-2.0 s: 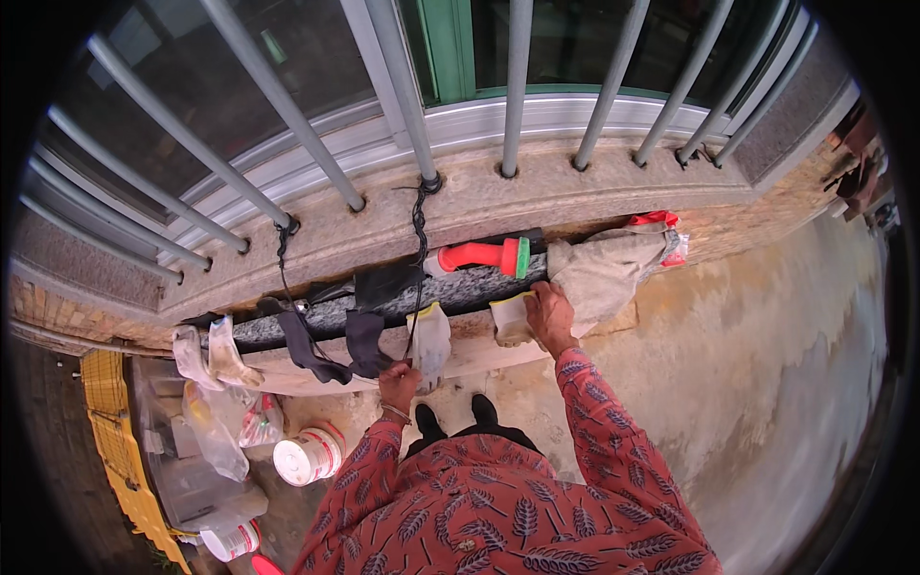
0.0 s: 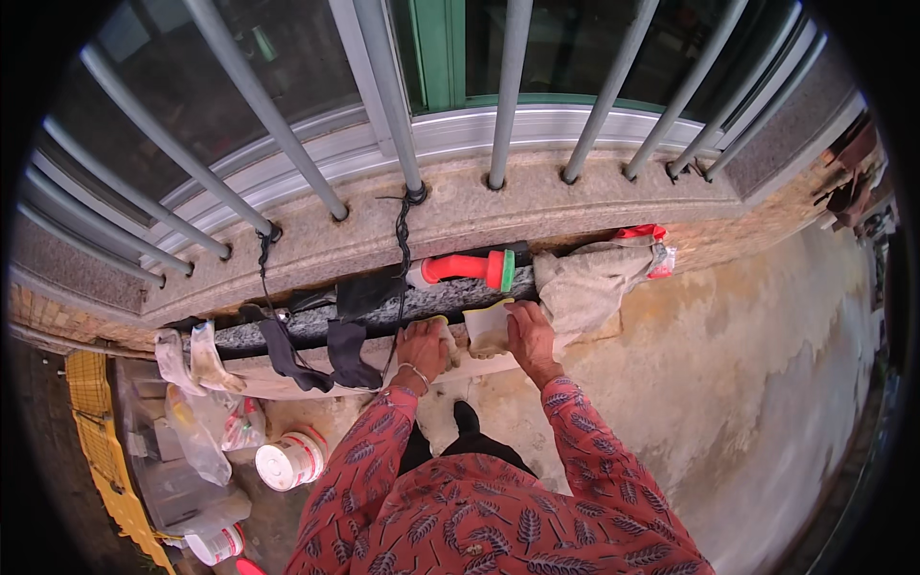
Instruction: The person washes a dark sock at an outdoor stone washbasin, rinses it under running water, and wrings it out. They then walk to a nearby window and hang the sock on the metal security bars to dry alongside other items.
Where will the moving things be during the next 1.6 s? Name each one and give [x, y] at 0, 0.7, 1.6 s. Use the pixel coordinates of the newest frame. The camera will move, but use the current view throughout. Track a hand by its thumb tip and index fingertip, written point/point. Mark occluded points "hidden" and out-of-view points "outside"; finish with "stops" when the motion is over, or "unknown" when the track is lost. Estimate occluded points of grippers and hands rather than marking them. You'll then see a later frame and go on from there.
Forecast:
right hand: [511, 320]/[509, 306] [487, 310]/[492, 310] [488, 320]/[486, 312]

